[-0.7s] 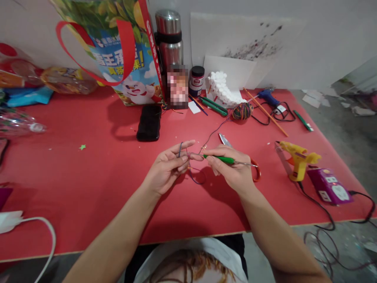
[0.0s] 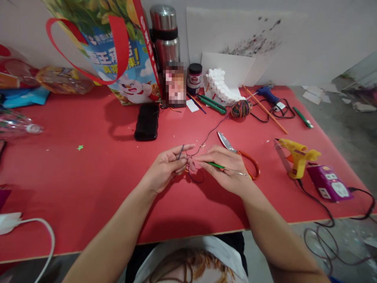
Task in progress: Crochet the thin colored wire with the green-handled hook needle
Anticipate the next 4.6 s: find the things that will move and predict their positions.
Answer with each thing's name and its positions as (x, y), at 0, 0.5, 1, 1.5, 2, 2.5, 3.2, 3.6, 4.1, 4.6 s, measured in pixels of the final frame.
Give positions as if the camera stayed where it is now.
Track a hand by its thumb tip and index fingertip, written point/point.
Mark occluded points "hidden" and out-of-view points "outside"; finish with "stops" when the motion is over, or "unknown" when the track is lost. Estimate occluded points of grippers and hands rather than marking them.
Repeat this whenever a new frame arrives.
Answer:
green-handled crochet hook: (216, 165) (223, 152) (216, 154) (214, 150) (215, 149) (213, 150) (213, 151) (212, 151) (211, 155) (217, 152)
left hand: (192, 159)/(196, 146) (197, 170)/(207, 160) (198, 172)/(209, 162) (191, 162)/(200, 146) (191, 160)/(198, 145) (191, 158)/(194, 141) (191, 159)/(189, 132) stops
right hand: (203, 164)/(195, 161) (216, 151)/(211, 158) (213, 150)/(208, 157) (212, 146)/(204, 146) (212, 145)/(205, 144) (212, 149)/(203, 144) (211, 149)/(202, 145) (210, 149)/(202, 145) (207, 154)/(200, 147) (213, 150)/(205, 148)

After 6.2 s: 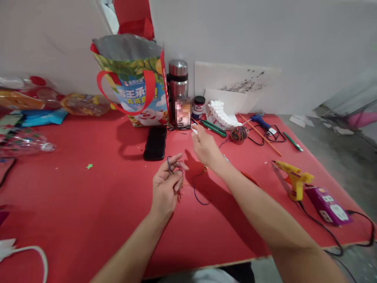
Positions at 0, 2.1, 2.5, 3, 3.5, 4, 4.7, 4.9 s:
green-handled crochet hook: hidden hidden hidden (219, 172) (228, 179) (238, 186) (232, 191) (232, 191)
thin multicolored yarn strand: (181, 177) (169, 172) (170, 172) (192, 173) (202, 183) (200, 177) (203, 181) (204, 181)
left hand: (184, 171)/(182, 155) (175, 166)/(173, 154) (175, 167)/(173, 153) (190, 175)/(193, 159) (201, 174)/(210, 169) (184, 162)/(188, 162) (187, 171)/(195, 161) (180, 167)/(188, 156)
right hand: (196, 134)/(192, 132) (160, 141)/(164, 137) (162, 139)/(167, 132) (196, 154)/(193, 161) (207, 175)/(204, 173) (220, 173)/(219, 179) (215, 175)/(209, 178) (214, 173)/(211, 176)

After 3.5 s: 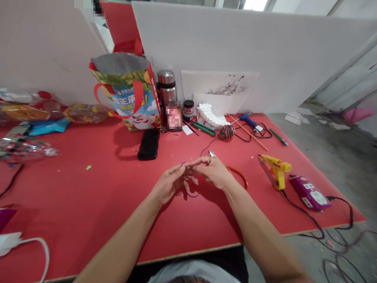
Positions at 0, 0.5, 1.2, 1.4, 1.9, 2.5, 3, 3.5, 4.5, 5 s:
green-handled crochet hook: (209, 169) (217, 174) (212, 179) (212, 178) (210, 180) (212, 176) hidden hidden hidden hidden
thin multicolored yarn strand: (188, 175) (185, 169) (187, 172) (188, 171) (189, 172) (188, 173) (184, 178) (187, 174) (190, 182) (192, 181)
left hand: (185, 166)/(196, 163) (171, 157)/(176, 157) (172, 164)/(181, 155) (167, 161)/(174, 151) (169, 163)/(178, 153) (169, 164)/(176, 152) (171, 163)/(178, 151) (176, 166)/(181, 154) (188, 172)/(195, 168) (191, 174)/(194, 176)
right hand: (192, 167)/(190, 167) (201, 164)/(201, 169) (196, 165)/(193, 169) (196, 164)/(194, 167) (194, 168)/(191, 172) (198, 161)/(194, 164) (187, 186)/(185, 192) (198, 162)/(198, 167) (195, 167)/(194, 170) (191, 166)/(188, 166)

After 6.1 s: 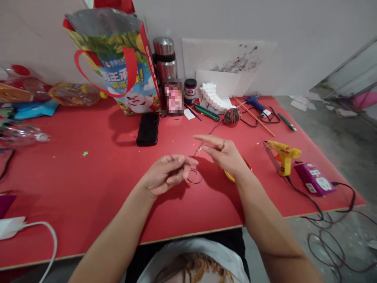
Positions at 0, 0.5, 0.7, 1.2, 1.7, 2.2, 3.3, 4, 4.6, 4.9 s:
thin multicolored yarn strand: (193, 166) (195, 169) (195, 162) (191, 164) (190, 168) (190, 166) (196, 164) (193, 166) (185, 164) (188, 169)
left hand: (187, 159)/(197, 164) (204, 182)/(215, 195) (200, 171)/(211, 179) (183, 150)/(192, 145) (175, 144)/(182, 139) (183, 152)/(194, 149) (202, 176)/(211, 171) (195, 158)/(197, 152) (186, 153)/(187, 144) (184, 153)/(186, 143)
right hand: (201, 150)/(193, 138) (201, 169)/(200, 172) (203, 147)/(202, 153) (199, 149)/(199, 154) (191, 160)/(191, 166) (197, 152)/(199, 157) (200, 148)/(204, 153) (200, 146)/(203, 152) (184, 164)/(182, 166) (237, 133)/(211, 139)

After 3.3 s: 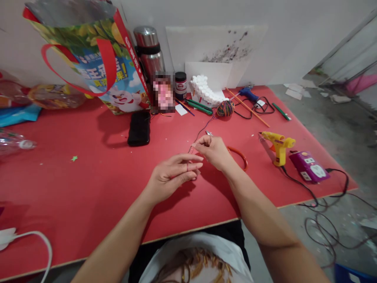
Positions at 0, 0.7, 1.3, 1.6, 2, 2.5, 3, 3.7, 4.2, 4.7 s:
green-handled crochet hook: hidden hidden hidden (220, 152) (222, 148) (210, 144) (212, 146) (194, 170) (211, 152) (208, 150)
thin multicolored yarn strand: (188, 161) (186, 163) (178, 162) (180, 167) (181, 166) (179, 166) (178, 161) (172, 161) stops
left hand: (194, 174)/(203, 167) (187, 155)/(190, 148) (177, 151)/(178, 141) (175, 151)/(176, 140) (179, 155)/(181, 145) (179, 155)/(181, 142) (167, 149)/(165, 134) (168, 151)/(168, 135) (174, 152)/(176, 140) (174, 152)/(176, 139)
right hand: (192, 144)/(197, 149) (192, 143)/(196, 148) (177, 162)/(175, 164) (226, 126)/(201, 134) (251, 110)/(214, 135) (207, 145)/(205, 140) (216, 129)/(208, 147) (177, 163)/(174, 167) (207, 137)/(199, 141) (203, 138)/(197, 141)

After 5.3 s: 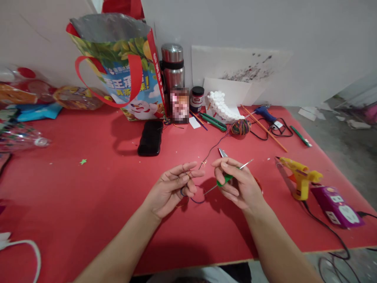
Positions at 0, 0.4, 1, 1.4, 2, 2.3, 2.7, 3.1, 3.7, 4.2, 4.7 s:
green-handled crochet hook: (225, 178) (225, 179) (224, 179) (224, 179) (225, 179) (224, 179) (224, 179) (223, 180) (220, 183) (227, 175) (207, 185)
left hand: (191, 177)/(195, 164) (191, 179)/(196, 166) (192, 178)/(197, 165) (191, 177)/(195, 164) (191, 177)/(195, 164) (191, 177)/(196, 165) (192, 178)/(197, 165) (191, 175)/(194, 162) (187, 172)/(188, 157) (186, 174)/(188, 158) (185, 169)/(187, 157)

